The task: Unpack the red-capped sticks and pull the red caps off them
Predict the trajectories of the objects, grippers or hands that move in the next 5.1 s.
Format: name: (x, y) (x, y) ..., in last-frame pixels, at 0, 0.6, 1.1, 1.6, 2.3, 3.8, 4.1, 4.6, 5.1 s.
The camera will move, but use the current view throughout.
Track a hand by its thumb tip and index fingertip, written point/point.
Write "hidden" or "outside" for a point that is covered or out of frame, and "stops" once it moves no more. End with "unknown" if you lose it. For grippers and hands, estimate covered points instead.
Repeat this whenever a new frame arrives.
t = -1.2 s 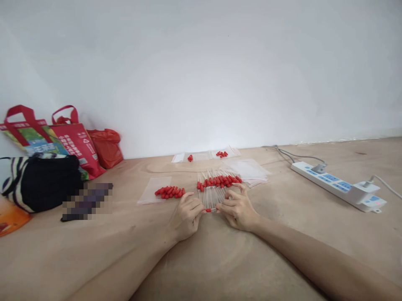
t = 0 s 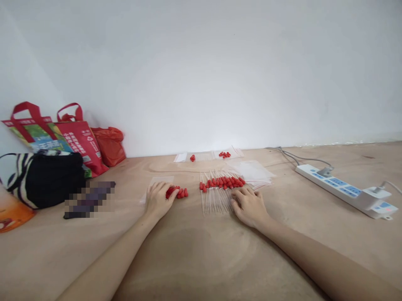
red cap: (202, 186) (203, 188) (196, 193) (205, 209) (190, 203) (162, 187) (162, 186) hidden hidden
thin white stick: hidden hidden (203, 183) (215, 208) (218, 199) hidden hidden hidden hidden
red cap: (205, 188) (205, 188) (205, 188) (205, 188) (205, 188) (205, 188) (205, 188) (205, 188) (190, 179)
thin white stick: hidden hidden hidden (201, 178) (201, 178) (201, 178) (201, 178) (201, 178) (195, 170)
left hand: (176, 189)/(175, 189) (202, 182)/(197, 188) (197, 194)/(196, 195) (207, 209)/(208, 206) (186, 202)/(190, 201) (158, 183)/(159, 185) (157, 183)/(159, 186) (183, 182)/(180, 185) (191, 179)/(188, 183)
right hand: (234, 199)/(233, 198) (237, 191)/(234, 190) (229, 197)/(228, 182) (221, 208)/(217, 207) (227, 202)/(224, 201) (229, 193)/(230, 193) (230, 192)/(230, 194) (229, 191)/(230, 194) (229, 191)/(229, 189)

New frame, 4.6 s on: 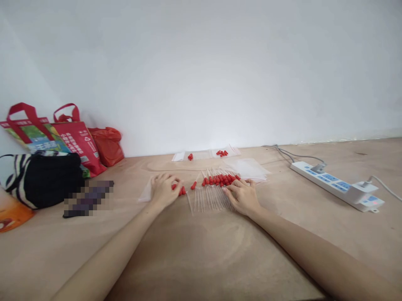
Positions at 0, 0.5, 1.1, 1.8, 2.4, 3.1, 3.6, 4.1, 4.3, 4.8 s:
red cap: (193, 186) (187, 177) (198, 204) (199, 210) (158, 175) (159, 185) hidden hidden hidden hidden
thin white stick: (198, 176) (192, 169) (210, 203) (209, 209) (211, 189) hidden hidden hidden hidden hidden
red cap: hidden hidden hidden hidden hidden hidden (204, 182) (205, 180) (196, 181) (205, 206)
thin white stick: hidden hidden hidden hidden hidden hidden hidden hidden (201, 173) (216, 204)
left hand: (180, 181)/(177, 183) (188, 177)/(185, 181) (201, 205)/(201, 203) (196, 208)/(198, 212) (158, 179)/(158, 173) (159, 182)/(160, 182) (177, 179)/(177, 180) (211, 181)/(205, 182) (202, 179)/(198, 183) (201, 207)/(200, 207)
right hand: (225, 189)/(226, 191) (225, 188)/(225, 187) (214, 204)/(211, 202) (218, 209)/(217, 210) (213, 190)/(209, 189) (200, 208)/(204, 196) (228, 190)/(227, 189) (227, 193)/(225, 191) (227, 194)/(224, 190) (218, 203)/(214, 197)

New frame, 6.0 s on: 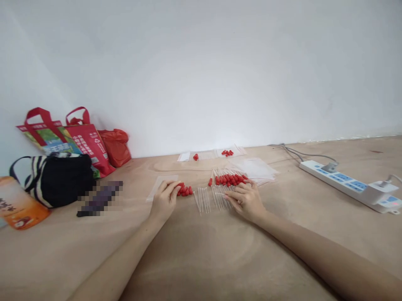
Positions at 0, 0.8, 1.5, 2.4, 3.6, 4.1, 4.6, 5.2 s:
red cap: (180, 186) (168, 185) hidden hidden hidden hidden hidden hidden
red cap: (210, 182) (210, 182) (211, 179) (208, 207) (173, 184) (167, 183) hidden hidden
thin white stick: hidden hidden (212, 172) (220, 206) (235, 191) hidden hidden hidden
left hand: (176, 187)/(180, 184) (164, 182)/(165, 180) (211, 179)/(206, 185) (209, 209)/(211, 202) (172, 186)/(176, 183) (170, 184)/(169, 182) (173, 183)/(173, 180) (222, 178)/(215, 185)
right hand: (229, 194)/(226, 194) (206, 197)/(212, 194) (240, 188)/(240, 193) (226, 206)/(222, 206) (240, 193)/(236, 193) (217, 191)/(218, 194) (211, 208)/(218, 200) (237, 193)/(238, 196)

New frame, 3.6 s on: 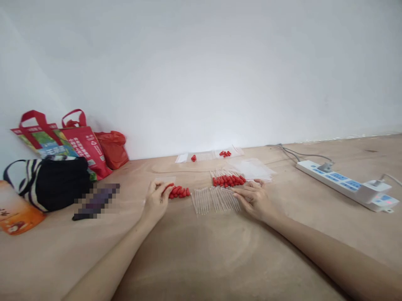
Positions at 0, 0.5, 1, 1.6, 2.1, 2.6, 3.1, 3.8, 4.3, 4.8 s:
red cap: hidden hidden hidden (216, 181) (200, 190) (202, 205) (208, 209) (178, 188) (163, 184) (165, 187)
thin white stick: hidden hidden hidden hidden (208, 178) (214, 205) (216, 209) (229, 193) hidden hidden
left hand: (169, 188)/(173, 185) (167, 185)/(166, 184) (171, 185)/(171, 182) (219, 179)/(212, 186) (200, 194)/(197, 195) (199, 206)/(198, 206) (208, 210)/(209, 209) (174, 190)/(177, 188) (165, 185)/(162, 184) (163, 185)/(164, 185)
right hand: (237, 194)/(233, 194) (214, 192)/(215, 196) (208, 210)/(215, 202) (234, 195)/(235, 198) (231, 197)/(230, 184) (221, 211)/(216, 202) (222, 209)/(221, 210) (235, 193)/(233, 196) (233, 194)/(230, 194) (223, 208)/(226, 198)

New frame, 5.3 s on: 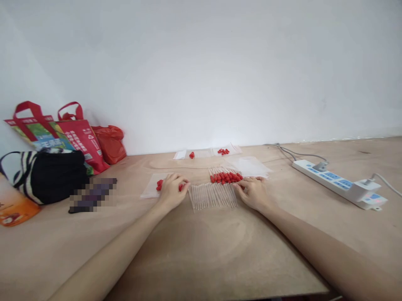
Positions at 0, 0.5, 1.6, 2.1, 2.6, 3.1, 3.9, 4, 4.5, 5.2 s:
red cap: hidden (213, 177) (205, 177) (209, 202) (207, 206) (191, 193) (163, 179) (161, 182) hidden hidden
thin white stick: hidden hidden (213, 168) (218, 200) (215, 205) (231, 187) hidden hidden hidden hidden
left hand: (188, 183)/(188, 184) (215, 179)/(213, 179) (204, 181)/(206, 178) (198, 206)/(207, 202) (206, 206)/(207, 208) (185, 194)/(190, 191) (164, 181)/(161, 181) (164, 181)/(162, 182) (176, 177)/(176, 178) (207, 177)/(204, 181)
right hand: (236, 184)/(236, 189) (238, 183)/(240, 189) (235, 187)/(231, 183) (222, 201)/(218, 197) (221, 206)/(218, 206) (239, 188)/(235, 190) (234, 192)/(233, 192) (233, 192)/(233, 192) (237, 187)/(235, 189) (242, 183)/(240, 184)

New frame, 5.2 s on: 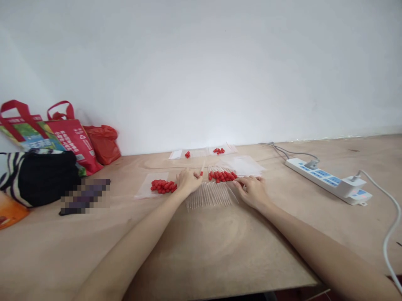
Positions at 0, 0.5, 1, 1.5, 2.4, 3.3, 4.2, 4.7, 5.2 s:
red cap: (201, 174) (196, 203) (200, 205) (176, 197) (156, 178) (156, 182) hidden hidden hidden
thin white stick: (203, 166) (208, 199) (207, 205) (229, 188) (227, 193) hidden hidden hidden hidden
red-capped stick: hidden hidden hidden hidden hidden hidden (202, 173) (207, 202) (205, 208)
red-capped stick: hidden hidden hidden hidden hidden hidden (207, 174) (196, 176) (196, 176)
left hand: (201, 177)/(199, 181) (192, 205)/(192, 205) (200, 207)/(202, 204) (180, 199)/(184, 200) (157, 181)/(152, 179) (164, 177)/(165, 177) (203, 177)/(206, 175) (198, 206)/(204, 203) (202, 209)/(203, 211)
right hand: (235, 182)/(234, 184) (215, 206)/(210, 194) (214, 205)/(210, 205) (232, 189)/(230, 195) (231, 190)/(232, 195) (232, 186)/(232, 190) (233, 183)/(231, 180) (217, 200)/(212, 198) (215, 206)/(214, 207)

